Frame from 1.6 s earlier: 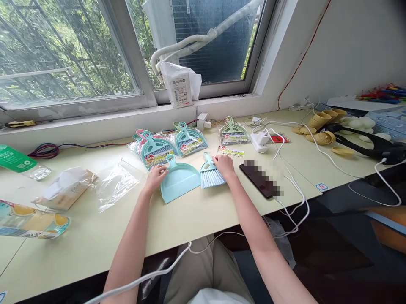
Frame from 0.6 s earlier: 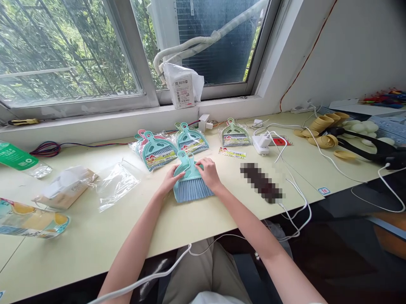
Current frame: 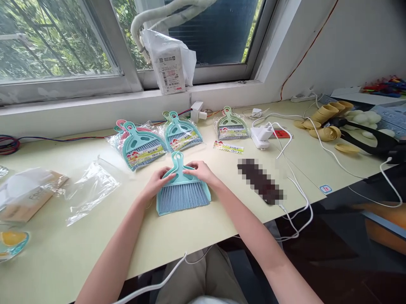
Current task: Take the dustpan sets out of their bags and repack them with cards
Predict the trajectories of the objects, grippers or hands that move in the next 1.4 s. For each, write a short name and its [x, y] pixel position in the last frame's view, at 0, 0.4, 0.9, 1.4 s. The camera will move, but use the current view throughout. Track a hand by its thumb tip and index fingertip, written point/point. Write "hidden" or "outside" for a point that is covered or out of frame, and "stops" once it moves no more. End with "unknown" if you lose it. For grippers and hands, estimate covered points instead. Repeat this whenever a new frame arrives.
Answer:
left hand: [176, 174]/[177, 174] [177, 171]/[177, 174] [176, 170]/[178, 167] [171, 172]/[173, 165]
right hand: [182, 172]/[183, 169] [182, 170]/[184, 169] [182, 167]/[185, 166] [211, 153]/[213, 144]

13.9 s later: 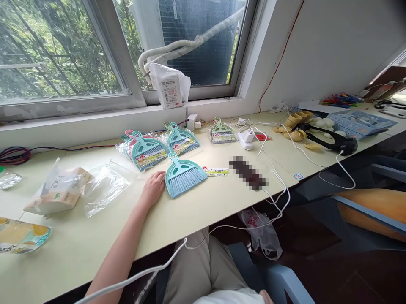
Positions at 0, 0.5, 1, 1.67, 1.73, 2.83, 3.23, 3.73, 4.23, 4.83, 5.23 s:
teal dustpan: [185, 177] [185, 177] [186, 176] [175, 171] [175, 171] [169, 166] [167, 164] [168, 163] [173, 160] [172, 163] [166, 165]
teal hand brush: [185, 177] [185, 177] [186, 175] [175, 171] [175, 171] [169, 165] [167, 163] [167, 162] [173, 159] [171, 162] [167, 165]
yellow printed label card: [216, 171] [216, 171] [216, 171] [210, 177] [210, 178] [167, 171] [171, 171] [173, 170] [180, 166] [179, 168] [177, 171]
clear plastic bag: [106, 187] [106, 187] [106, 187] [106, 187] [106, 187] [106, 187] [106, 187] [106, 187] [106, 187] [105, 175] [120, 155]
left hand: [164, 180]/[169, 176] [165, 180]/[170, 176] [171, 176]/[168, 173] [166, 169]/[167, 168] [166, 170]/[167, 169] unknown

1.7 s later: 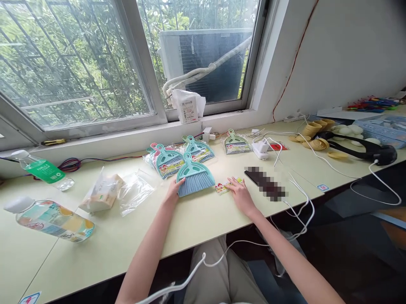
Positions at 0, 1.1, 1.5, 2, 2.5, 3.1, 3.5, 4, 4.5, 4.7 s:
teal dustpan: [194, 178] [189, 174] [187, 172] [188, 171] [193, 168] [191, 171] [187, 172] [190, 178] stops
teal hand brush: [194, 178] [189, 173] [187, 171] [188, 170] [193, 168] [191, 170] [187, 172] [190, 178] stops
yellow printed label card: [226, 186] [188, 178] [190, 178] [192, 177] [199, 174] [198, 176] [196, 178] stops
clear plastic bag: [136, 191] [136, 191] [136, 191] [136, 191] [136, 191] [137, 181] [151, 163] [159, 165] [164, 165] [168, 164]
right hand: [231, 188]/[223, 185] [181, 193]/[176, 181] [184, 191]/[182, 178] [194, 178]/[194, 176] [199, 175]/[200, 173] [198, 177]/[199, 175] [198, 179]/[196, 175] stops

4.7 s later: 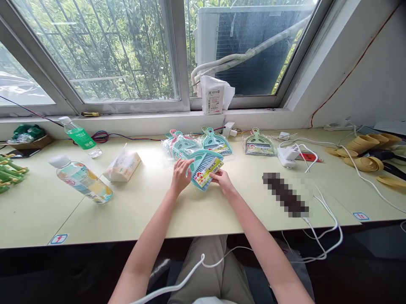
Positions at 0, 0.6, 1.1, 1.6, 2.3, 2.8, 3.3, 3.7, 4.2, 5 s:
teal dustpan: [204, 167] [205, 160] [208, 158] [203, 161] [205, 162] [199, 167] [202, 164] [207, 162] [216, 160] [197, 156]
teal hand brush: [204, 166] [205, 159] [208, 158] [203, 160] [205, 161] [200, 165] [203, 164] [207, 161] [216, 159] [197, 156]
yellow printed label card: [209, 172] [210, 168] [213, 166] [210, 167] [214, 166] [209, 169] [210, 167] [215, 166] [218, 165] [201, 163]
clear plastic bag: [185, 151] [200, 155] [203, 157] [200, 161] [203, 161] [197, 167] [199, 164] [206, 162] [216, 161] [198, 158]
left hand: [190, 169]/[196, 160] [198, 166]/[200, 162] unknown
right hand: [209, 173]/[209, 170] [210, 170]/[211, 168] [211, 169]/[212, 167] [206, 173]/[208, 170] [210, 170]/[210, 169] [205, 174]/[206, 170] [207, 172]/[209, 169] [211, 170]/[213, 170] [217, 167]/[219, 167] [223, 166]/[218, 160]

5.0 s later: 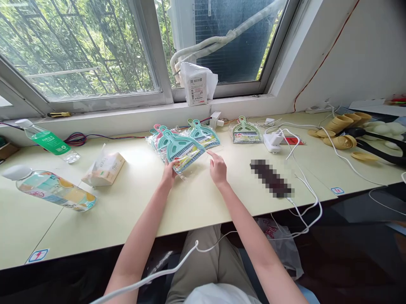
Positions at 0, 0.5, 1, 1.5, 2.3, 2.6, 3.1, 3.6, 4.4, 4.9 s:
teal dustpan: [183, 151] [188, 155] [192, 159] [196, 158] [194, 152] [211, 141] [199, 133] [189, 131] [192, 138] [192, 138]
teal hand brush: [183, 151] [188, 155] [192, 159] [196, 158] [194, 152] [211, 141] [199, 133] [189, 131] [192, 138] [192, 138]
yellow printed label card: [188, 158] [191, 161] [196, 168] [199, 164] [199, 160] [214, 149] [203, 142] [193, 140] [195, 150] [195, 150]
clear plastic bag: [184, 154] [187, 158] [191, 163] [193, 161] [190, 155] [210, 142] [198, 134] [187, 132] [192, 139] [192, 139]
bagged green dustpan set: [246, 133] [246, 133] [246, 133] [246, 133] [246, 133] [246, 133] [246, 133] [246, 133] [243, 132] [229, 143]
left hand: [177, 161]/[175, 156] [182, 163]/[184, 161] [187, 167]/[188, 159] [191, 168]/[192, 160] [178, 160]/[172, 150] [168, 157]/[166, 149] [172, 158]/[176, 157] [173, 160]/[178, 160] [174, 159]/[178, 158] [182, 158]/[186, 159]
right hand: [210, 159]/[205, 153] [202, 161]/[200, 161] [205, 160]/[214, 148] [210, 157]/[217, 151] [210, 160]/[217, 145] [223, 150]/[229, 138] [213, 142]/[218, 135] [203, 140]/[208, 134] [233, 142]/[233, 139] [220, 138]/[218, 140]

